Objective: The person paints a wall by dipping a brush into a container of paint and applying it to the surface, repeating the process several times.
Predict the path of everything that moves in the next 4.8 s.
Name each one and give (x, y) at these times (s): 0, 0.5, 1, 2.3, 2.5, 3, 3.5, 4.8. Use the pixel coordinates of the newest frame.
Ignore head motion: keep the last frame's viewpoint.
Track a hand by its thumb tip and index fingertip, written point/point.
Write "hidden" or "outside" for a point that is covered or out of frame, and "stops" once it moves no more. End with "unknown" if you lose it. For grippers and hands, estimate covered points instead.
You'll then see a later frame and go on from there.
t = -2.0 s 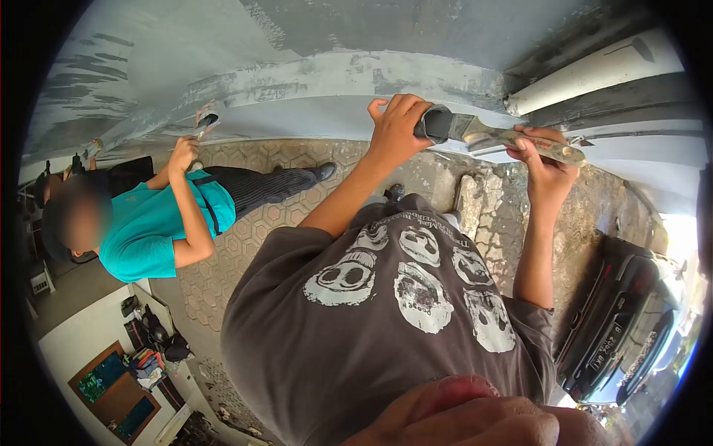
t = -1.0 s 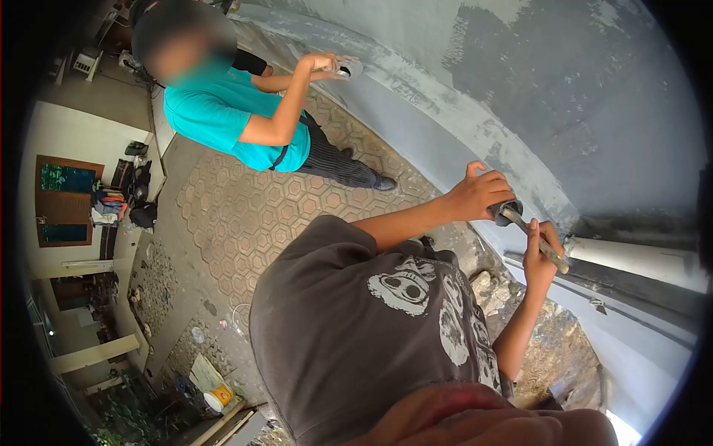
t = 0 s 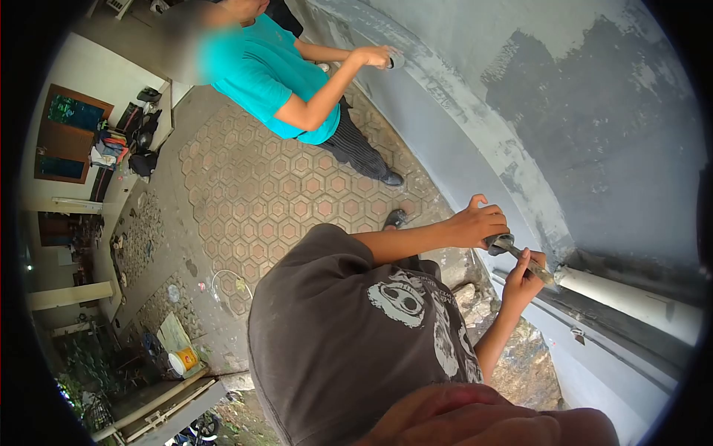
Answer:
wooden-handled paintbrush: (522, 258) (496, 182) (518, 182) (568, 199) (636, 180) (673, 163) (545, 175) hidden
small plastic cup of gray paint: (499, 242) (474, 173) (486, 166) (482, 138) (465, 135) (457, 144) (459, 147) (461, 129)
left hand: (488, 251)/(504, 236) (464, 184)/(477, 165) (478, 172)/(487, 156) (480, 156)/(484, 130) (466, 153)/(466, 125) (456, 162)/(459, 133) (458, 165)/(461, 138) (461, 149)/(462, 119)
right hand: (527, 250)/(522, 259) (500, 177)/(499, 184) (523, 184)/(523, 189) (586, 228)/(581, 219) (631, 205)/(641, 201) (660, 176)/(669, 155) (539, 198)/(541, 177) unknown

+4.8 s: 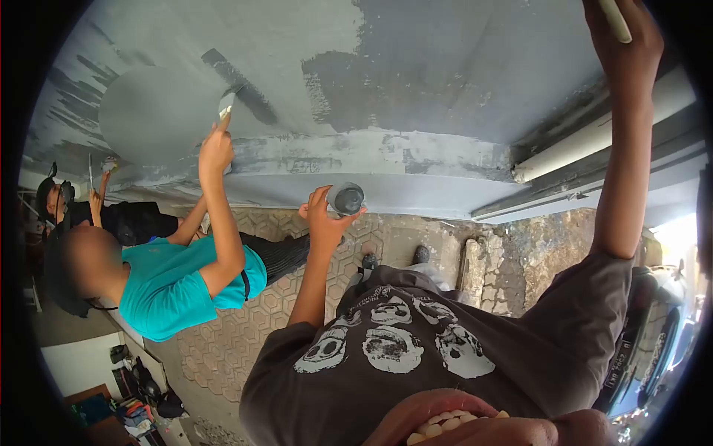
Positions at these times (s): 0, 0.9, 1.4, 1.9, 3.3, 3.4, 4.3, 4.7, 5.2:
wooden-handled paintbrush: (608, 9) (612, 4) (438, 156) (538, 80) (623, 81) (642, 87) (580, 33) (562, 32) (507, 80)
small plastic cup of gray paint: (346, 200) (338, 198) (330, 212) (351, 227) (380, 249) (384, 246) (393, 251) (377, 271) (363, 265)
left hand: (362, 213)/(339, 191) (351, 214)/(330, 189) (346, 225)/(326, 202) (370, 241)/(345, 222) (396, 260)/(376, 241) (402, 257)/(381, 238) (409, 262)/(388, 241) (395, 284)/(374, 264) (382, 275)/(357, 258)

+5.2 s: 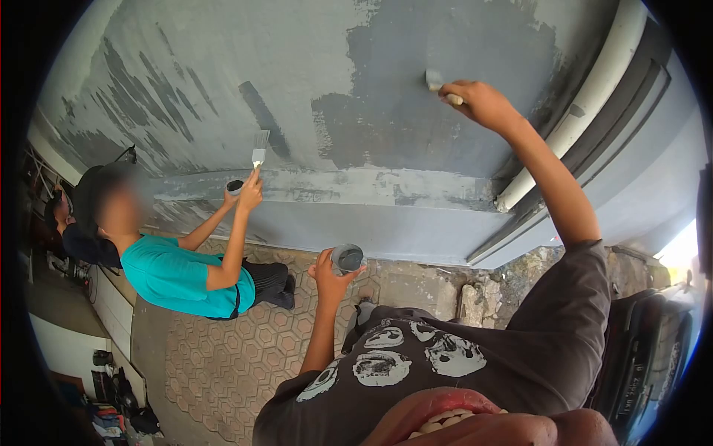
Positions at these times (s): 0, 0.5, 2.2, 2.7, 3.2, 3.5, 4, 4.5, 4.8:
wooden-handled paintbrush: (442, 90) outside hidden (414, 120) (397, 80) (383, 51) (420, 28) (448, 31) (465, 35)
small plastic cup of gray paint: (346, 260) (350, 254) (373, 250) (349, 243) (321, 231) (313, 233) (341, 221) (370, 219) (389, 218)
left hand: (363, 270)/(342, 252) (367, 263)/(349, 248) (389, 261)/(370, 243) (364, 257)/(345, 239) (334, 244)/(317, 224) (322, 245)/(308, 224) (354, 232)/(337, 213) unknown
right hand: (451, 102)/(444, 94) outside outside (426, 123)/(421, 122) outside (397, 54)/(389, 48) (443, 41)/(432, 32) unknown

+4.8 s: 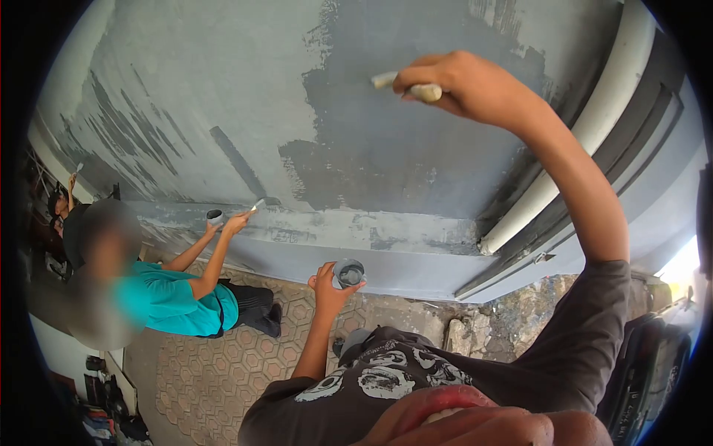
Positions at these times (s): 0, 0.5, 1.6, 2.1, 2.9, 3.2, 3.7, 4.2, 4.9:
wooden-handled paintbrush: (405, 85) (428, 67) hidden hidden hidden hidden (546, 146) (497, 239) (457, 261)
small plastic cup of gray paint: (349, 274) (346, 269) (359, 269) (358, 270) (369, 259) (302, 237) (160, 228) (180, 242) (221, 243)
left hand: (363, 285)/(343, 266) (362, 280)/(340, 261) (373, 281)/(353, 263) (372, 282)/(353, 263) (385, 271)/(365, 250) (325, 249)/(296, 233) (182, 225)/(150, 230) (197, 237)/(169, 236) (242, 240)/(209, 241)
right hand: (426, 81)/(410, 70) (441, 55)/(438, 45) (560, 22)/(558, 14) (597, 19)/(596, 10) unknown

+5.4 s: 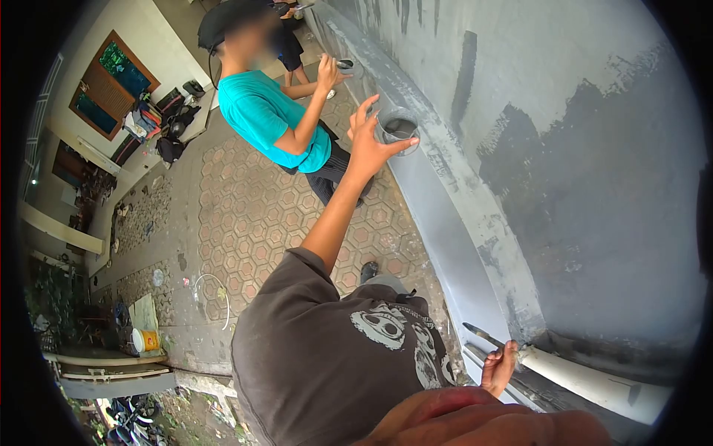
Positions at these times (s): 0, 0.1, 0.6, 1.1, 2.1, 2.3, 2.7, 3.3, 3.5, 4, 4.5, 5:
wooden-handled paintbrush: (492, 340) (485, 340) (494, 311) (502, 324) hidden hidden hidden hidden hidden hidden (669, 355) (656, 355)
small plastic cup of gray paint: (399, 133) (400, 134) (420, 153) (438, 168) (458, 195) (449, 195) (452, 187) (449, 190) (455, 185) (447, 163) (394, 124) (388, 156)
left hand: (413, 144)/(393, 119) (413, 147)/(394, 123) (433, 167)/(418, 141) (448, 188)/(436, 156) (463, 216)/(460, 179) (455, 214)/(452, 176) (459, 207)/(453, 171) (453, 207)/(452, 167) (461, 205)/(458, 164) (450, 176)/(438, 145) (411, 139)/(385, 111) (396, 164)/(375, 106)
right hand: (510, 343)/(509, 344) (500, 342)/(505, 340) (490, 331)/(503, 328) (502, 330)/(515, 323) unknown

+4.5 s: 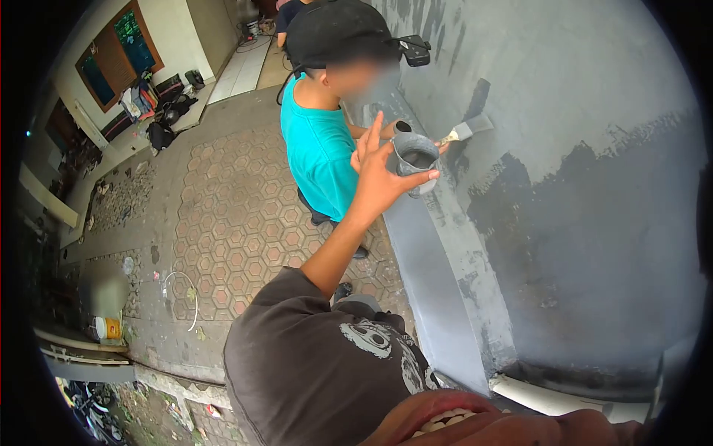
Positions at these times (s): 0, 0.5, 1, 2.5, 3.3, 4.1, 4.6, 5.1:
wooden-handled paintbrush: (640, 372) (627, 373) (428, 399) (293, 351) (242, 323) (238, 336) (238, 337) (289, 345)
small plastic cup of gray paint: (416, 162) (405, 190) (345, 263) (292, 288) (272, 312) (280, 312) (282, 311) (300, 307)
left hand: (429, 178)/(410, 147) (411, 198)/(403, 142) (345, 284)/(355, 251) (292, 307)/(299, 277) (267, 324)/(278, 304) (272, 327)/(285, 308) (275, 324)/(288, 304) (295, 314)/(308, 301)

